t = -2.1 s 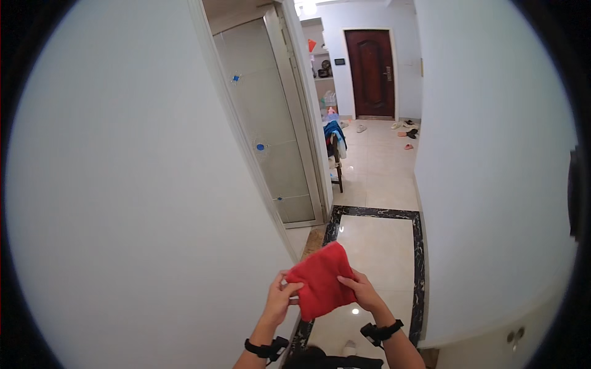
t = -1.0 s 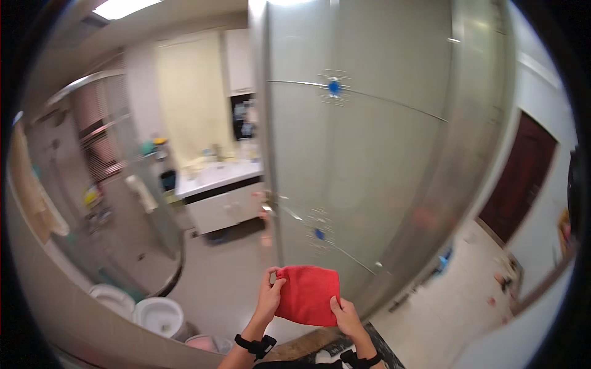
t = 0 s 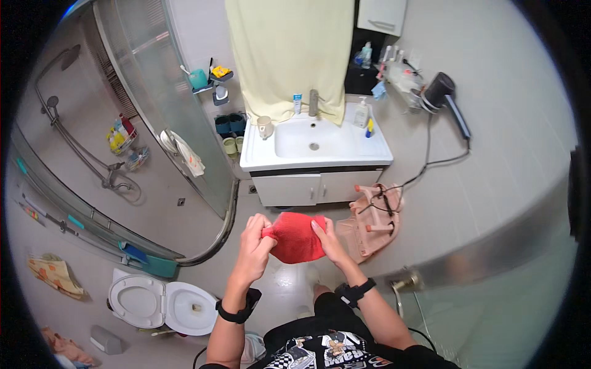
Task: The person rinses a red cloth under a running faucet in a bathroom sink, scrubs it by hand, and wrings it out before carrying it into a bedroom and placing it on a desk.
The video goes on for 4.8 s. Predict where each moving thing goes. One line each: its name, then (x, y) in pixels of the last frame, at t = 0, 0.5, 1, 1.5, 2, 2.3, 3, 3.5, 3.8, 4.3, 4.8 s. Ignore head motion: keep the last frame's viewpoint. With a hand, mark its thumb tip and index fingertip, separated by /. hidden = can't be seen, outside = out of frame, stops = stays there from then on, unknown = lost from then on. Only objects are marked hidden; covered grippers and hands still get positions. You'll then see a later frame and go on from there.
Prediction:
red cloth: (295, 237) (258, 126) (289, 80) (305, 100) (301, 132) (298, 138) (296, 155) (298, 153) (298, 140) (293, 116) (292, 113)
left hand: (273, 239)/(266, 235) (256, 100)/(249, 100) (284, 70)/(277, 66) (299, 89)/(296, 90) (295, 135)/(296, 136) (291, 139)/(292, 139) (283, 142)/(279, 147) (286, 140)/(281, 142) (285, 127)/(280, 134) (282, 112)/(280, 116) (287, 91)/(286, 91)
right hand: (315, 224)/(320, 218) (269, 135)/(265, 147) (304, 93)/(305, 91) (317, 111)/(317, 113) (319, 132)/(318, 133) (313, 137)/(314, 138) (324, 143)/(328, 144) (313, 149)/(315, 149) (312, 150)/(313, 149) (314, 138)/(315, 139) (297, 132)/(294, 127)

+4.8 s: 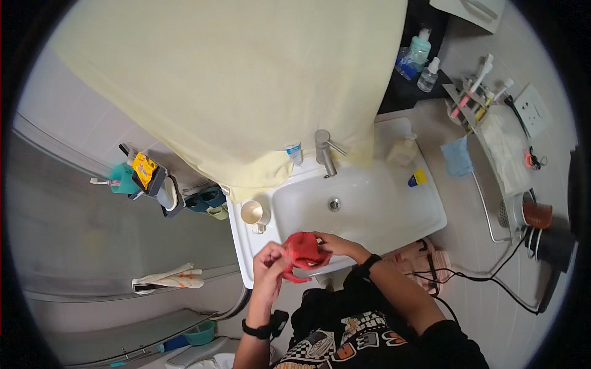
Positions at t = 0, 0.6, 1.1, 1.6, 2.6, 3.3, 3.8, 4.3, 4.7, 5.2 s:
red cloth: (305, 253) (316, 216) (343, 191) (352, 179) (343, 185) (327, 192) (340, 188) (333, 192) (332, 198) (342, 198)
left hand: (288, 258)/(285, 258) (285, 185)/(291, 193) (336, 195)/(334, 197) (338, 137)/(337, 143) (335, 172)/(339, 171) (320, 173)/(325, 177) (335, 173)/(331, 173) (332, 179)/(329, 182) (324, 178)/(325, 187) (334, 185)/(328, 186)
right hand: (316, 248)/(306, 232) (314, 223)/(304, 214) (348, 187)/(339, 190) (355, 165)/(338, 163) (347, 174)/(358, 165) (340, 172)/(333, 173) (339, 174)/(341, 170) (337, 177)/(336, 183) (336, 180)/(338, 184) (349, 188)/(334, 189)

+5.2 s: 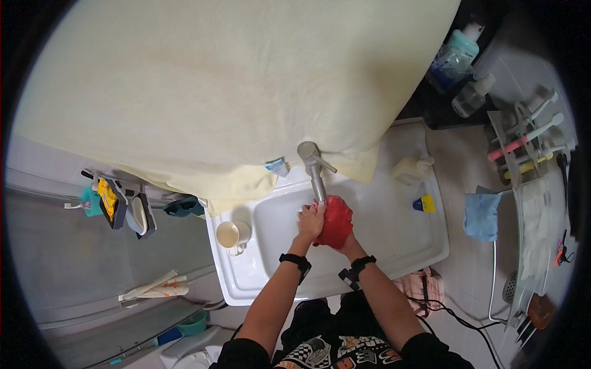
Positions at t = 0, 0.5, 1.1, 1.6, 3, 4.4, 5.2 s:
red cloth: (334, 222) (322, 222) (332, 210) (327, 219) (324, 211) (324, 223) (283, 260)
left hand: (326, 205)/(320, 202) (310, 198)/(326, 198) (317, 191)/(332, 189) (326, 197)/(323, 193) (307, 194)/(320, 188) (325, 204)/(319, 204) (278, 244)/(285, 243)
right hand: (344, 212)/(326, 210) (330, 213)/(334, 207) (340, 192)/(335, 184) (331, 196)/(328, 194) (332, 193)/(327, 188) (332, 200)/(325, 199) (329, 236)/(333, 230)

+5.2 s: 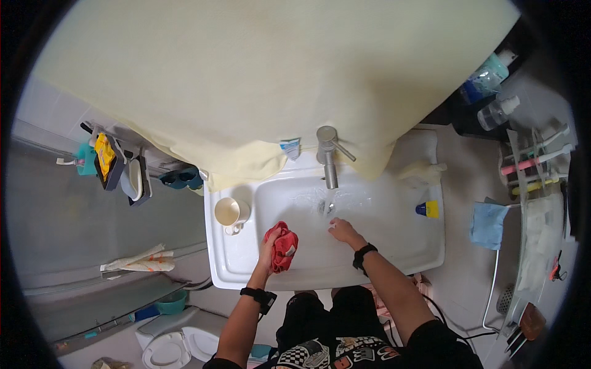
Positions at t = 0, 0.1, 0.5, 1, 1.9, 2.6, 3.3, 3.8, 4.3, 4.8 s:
red cloth: (282, 247) (285, 247) (284, 262) (286, 252) (306, 224) (288, 251) (301, 254) (300, 259) (298, 257) (306, 249)
left hand: (279, 229)/(285, 229) (281, 233)/(287, 232) (284, 249)/(283, 245) (285, 240)/(283, 236) (282, 217)/(295, 210) (265, 245)/(278, 239) (280, 244)/(291, 242) (278, 251)/(291, 245) (277, 250)/(291, 242) (288, 236)/(301, 228)
right hand: (329, 228)/(332, 223) (328, 225)/(333, 217) (319, 208)/(325, 207) (322, 207)/(326, 205) (330, 217)/(329, 210) (328, 226)/(332, 208) (330, 232)/(329, 213) (328, 226)/(332, 214) (328, 226)/(330, 211) (329, 232)/(326, 226)

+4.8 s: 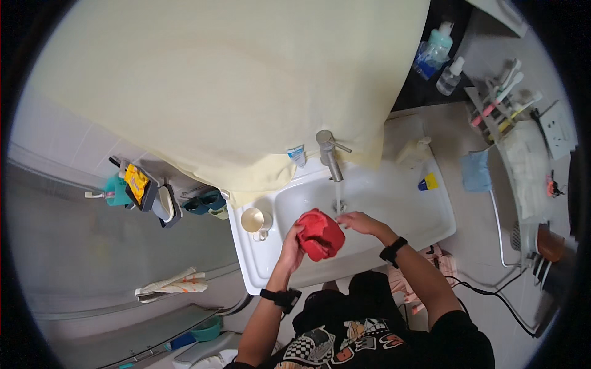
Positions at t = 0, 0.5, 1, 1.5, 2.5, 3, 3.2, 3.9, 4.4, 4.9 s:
red cloth: (319, 234) (339, 226) (348, 213) (358, 199) (309, 234) (328, 219) (323, 202) (323, 200) (328, 209) (321, 202)
metal faucet lever: (341, 147) (341, 147) (341, 147) (341, 147) (336, 153) (331, 160) stops
left hand: (302, 225)/(313, 218) (332, 213)/(334, 210) (293, 186)/(296, 185) (276, 203)/(289, 206) (295, 281)/(289, 278) (270, 240)/(263, 236) (280, 249)/(272, 246) (263, 214)/(254, 213) (316, 259)/(320, 253) (321, 212)/(312, 193)
right hand: (340, 222)/(338, 219) (343, 215)/(349, 207) (397, 174)/(400, 167) (432, 154)/(431, 150) (340, 184)/(335, 149) (381, 180)/(383, 172) (386, 203)/(392, 196) (397, 167)/(402, 165) (365, 240)/(366, 233) (332, 211)/(330, 184)

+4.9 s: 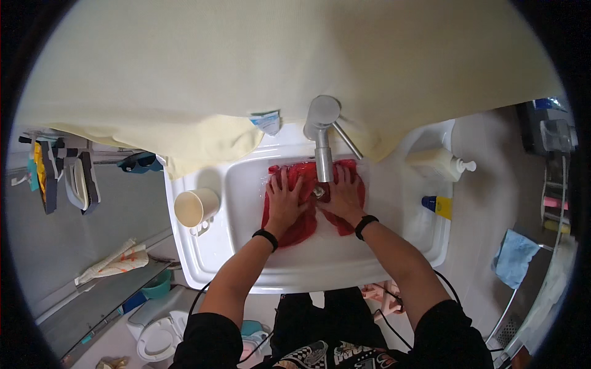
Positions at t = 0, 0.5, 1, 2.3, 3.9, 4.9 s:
red cloth: (309, 189) (314, 243) (313, 212) (313, 227) (312, 224) (300, 184)
left hand: (307, 203)/(300, 176) (313, 263)/(300, 236) (277, 216)/(289, 202) (279, 235)/(291, 218) (308, 250)/(304, 222) (279, 204)/(278, 182)
right hand: (321, 203)/(327, 168) (322, 263)/(325, 229) (345, 210)/(336, 198) (341, 238)/(337, 218) (317, 246)/(322, 209) (330, 197)/(323, 179)

